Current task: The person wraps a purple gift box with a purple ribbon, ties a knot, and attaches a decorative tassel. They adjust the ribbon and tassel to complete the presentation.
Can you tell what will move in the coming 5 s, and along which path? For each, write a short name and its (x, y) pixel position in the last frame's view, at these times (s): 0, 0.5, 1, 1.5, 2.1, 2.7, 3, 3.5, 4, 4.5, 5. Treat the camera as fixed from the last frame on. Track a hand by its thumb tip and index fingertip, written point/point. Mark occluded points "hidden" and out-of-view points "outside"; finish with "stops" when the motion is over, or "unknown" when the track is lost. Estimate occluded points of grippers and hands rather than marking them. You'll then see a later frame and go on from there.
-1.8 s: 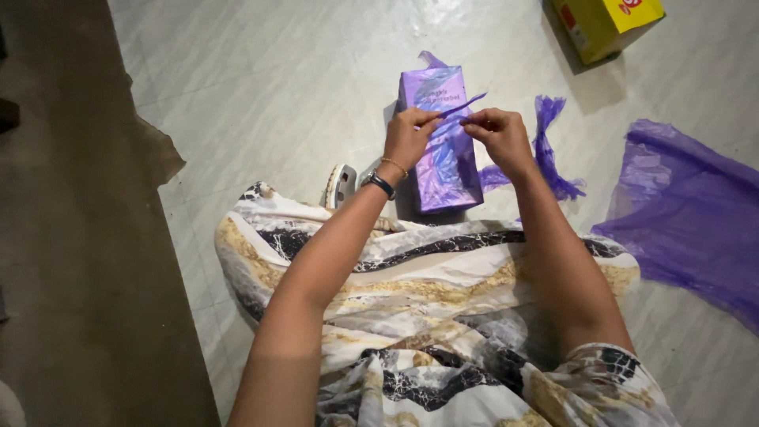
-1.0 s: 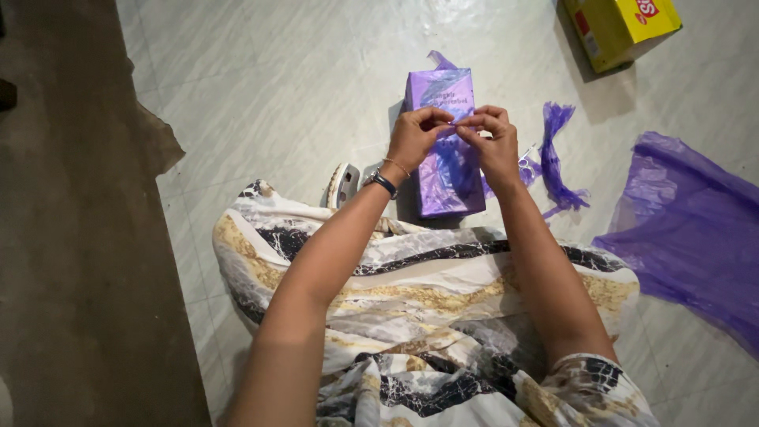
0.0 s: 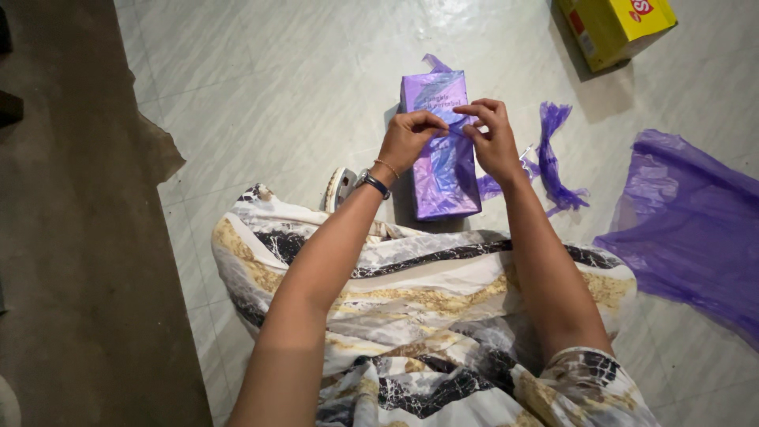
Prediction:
thin purple ribbon: (455, 129) (449, 135) (449, 134) (452, 141) (452, 140) (453, 136) (446, 139) stops
left hand: (441, 130)/(445, 128) (440, 126)/(437, 124) (439, 131)/(441, 128) (446, 142)/(446, 139) (447, 143)/(450, 140) (440, 143)/(438, 140) (421, 149)/(420, 144) (416, 154)/(413, 140) (416, 156)/(412, 139) (416, 157)/(413, 149) (416, 145)/(412, 138)
right hand: (464, 130)/(457, 113) (458, 148)/(463, 143) (459, 140)/(466, 134) (460, 143)/(459, 137) (456, 133)/(450, 122) (464, 127)/(473, 121) (466, 128)/(478, 120) (464, 128)/(482, 124) (465, 129)/(486, 126) (466, 129)/(490, 121) (467, 127)/(493, 114)

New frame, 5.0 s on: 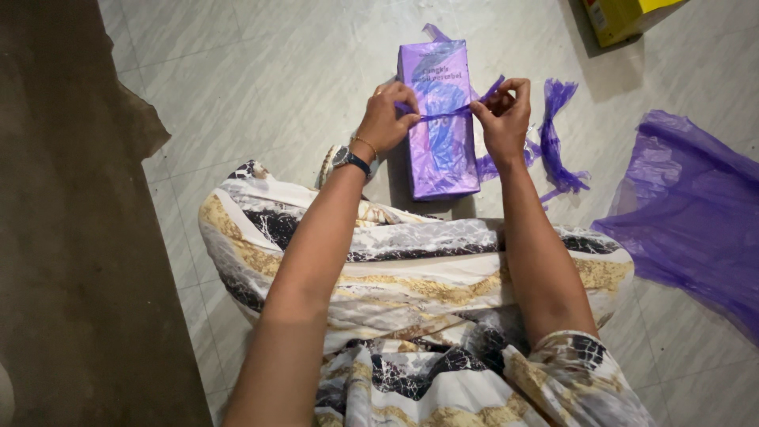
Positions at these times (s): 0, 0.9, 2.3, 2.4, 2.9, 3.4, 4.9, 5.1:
purple wrapped gift box: (440, 119) (442, 122) (446, 118) (450, 118) (454, 118) (457, 123) (450, 117) (450, 117)
thin purple ribbon: (445, 115) (448, 115) (449, 119) (452, 120) (452, 117) (466, 116) (460, 107) (461, 108)
left hand: (418, 120)/(413, 113) (431, 140)/(434, 133) (423, 109)/(419, 105) (425, 110)/(421, 106) (427, 133)/(427, 127) (452, 131)/(453, 124) (452, 101)/(448, 92) (450, 99)/(450, 88)
right hand: (471, 102)/(499, 89) (459, 88)/(475, 61) (479, 115)/(488, 104) (480, 108)/(489, 99) (481, 89)/(490, 82) (481, 87)/(491, 79) (469, 110)/(470, 99) (472, 107)/(475, 100)

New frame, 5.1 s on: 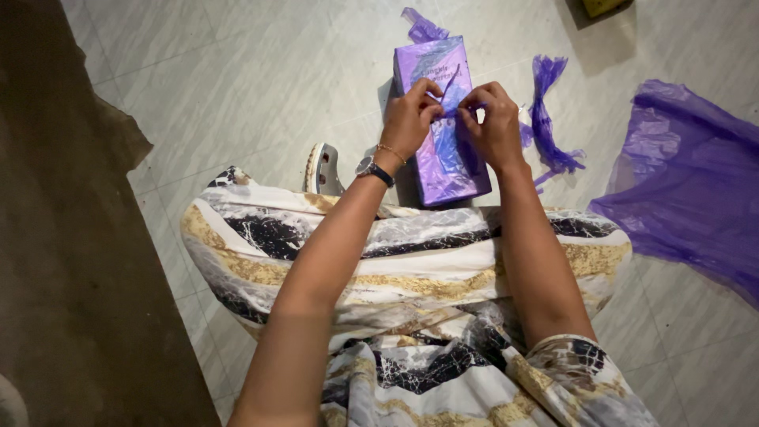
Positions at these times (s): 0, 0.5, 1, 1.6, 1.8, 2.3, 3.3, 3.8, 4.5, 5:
thin purple ribbon: (451, 113) (448, 116) (445, 119) (439, 122) (437, 123) (442, 122) stops
left hand: (438, 104)/(438, 93) (438, 105)/(443, 99) (434, 121)/(437, 113) (416, 122)/(419, 123) (421, 127)/(421, 128) (434, 121)/(436, 120) (438, 123)/(440, 116) (438, 124)/(439, 119) (439, 122)/(441, 114) (440, 123)/(434, 105)
right hand: (462, 111)/(465, 104) (457, 117)/(461, 108) (464, 120)/(459, 112) (461, 127)/(450, 121) (458, 124)/(450, 121) (455, 126)/(452, 120) (460, 122)/(457, 117) (453, 140)/(451, 131) (450, 129)/(450, 122) (446, 126)/(456, 107)

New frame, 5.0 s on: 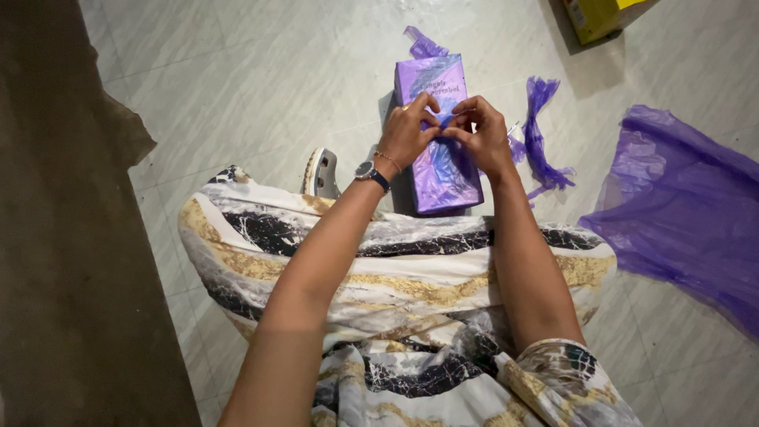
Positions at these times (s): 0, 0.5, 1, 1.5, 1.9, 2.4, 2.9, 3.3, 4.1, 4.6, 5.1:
left hand: (438, 128)/(433, 110) (441, 129)/(438, 106) (446, 130)/(443, 123) (439, 125)/(437, 121) (439, 121)/(437, 119) (438, 122)/(437, 118) (438, 121)/(435, 118) (436, 120)/(435, 116) (440, 125)/(439, 116) (441, 130)/(435, 126) (442, 132)/(435, 133)
right hand: (444, 131)/(454, 113) (448, 130)/(449, 124) (446, 131)/(450, 125) (448, 129)/(449, 122) (447, 132)/(447, 124) (446, 127)/(451, 114) (443, 131)/(450, 125) (443, 133)/(443, 125) (448, 126)/(455, 117) (448, 129)/(456, 117) (450, 128)/(444, 119)

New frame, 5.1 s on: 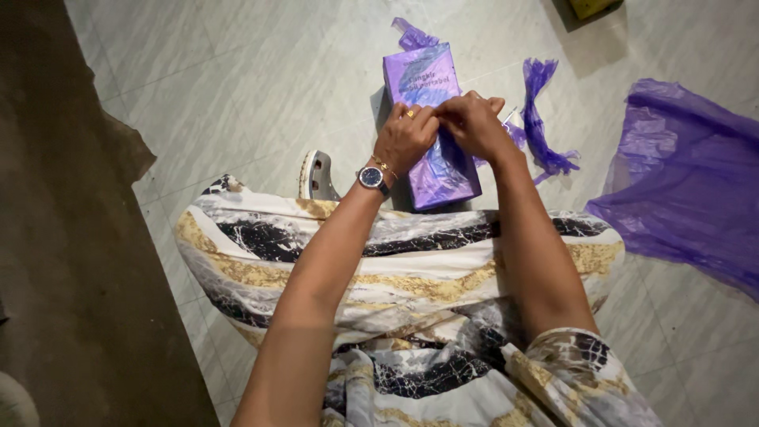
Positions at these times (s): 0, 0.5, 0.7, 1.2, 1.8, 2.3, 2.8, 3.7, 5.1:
thin purple ribbon: (436, 117) (436, 118) (434, 120) (432, 121) (431, 121) (431, 122) (434, 122) (433, 124) (430, 132)
left hand: (434, 127)/(428, 128) (433, 126)/(429, 128) (434, 126)/(423, 123) (429, 126)/(420, 118) (427, 127)/(421, 124) (424, 129)/(422, 126) (423, 131)/(421, 128) (415, 143)/(417, 126) (412, 134)/(408, 130)
right hand: (442, 122)/(436, 113) (440, 123)/(441, 117) (440, 121)/(441, 118) (445, 116)/(441, 113) (443, 117)/(440, 114) (445, 112)/(441, 112) (455, 108)/(451, 105) (457, 120)/(454, 114) (450, 127)/(453, 122)

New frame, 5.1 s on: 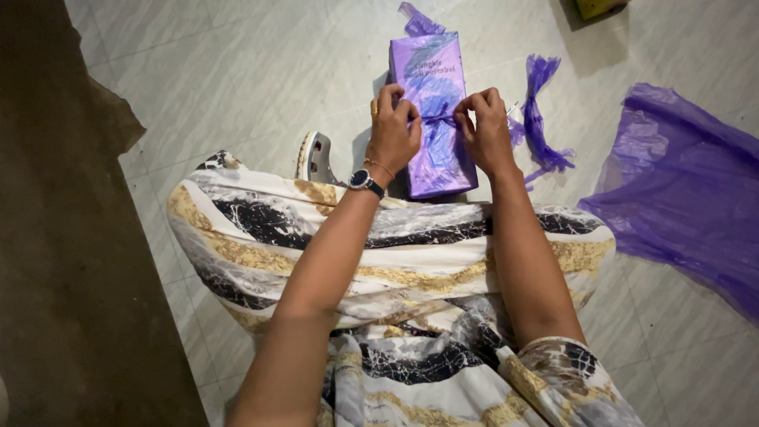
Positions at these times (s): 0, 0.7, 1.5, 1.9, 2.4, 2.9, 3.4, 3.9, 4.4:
purple plastic tassel: (531, 115) (530, 121) (462, 128) (458, 127) (460, 123) (458, 118) (460, 115) (465, 114) (465, 128)
left hand: (417, 120)/(414, 116) (427, 113)/(427, 103) (456, 123)/(455, 117) (428, 95)/(427, 88) (447, 117)/(447, 111) (446, 106)/(447, 108) (454, 121)/(454, 109) (454, 126)/(453, 110) (455, 140)/(456, 126)
right hand: (457, 115)/(461, 109) (529, 128)/(526, 121) (461, 138)/(466, 126) (461, 136)/(470, 131) (469, 122)/(479, 124) (466, 117)/(472, 114) (470, 120)/(483, 107) (476, 113)/(489, 99) (473, 115)/(497, 87)

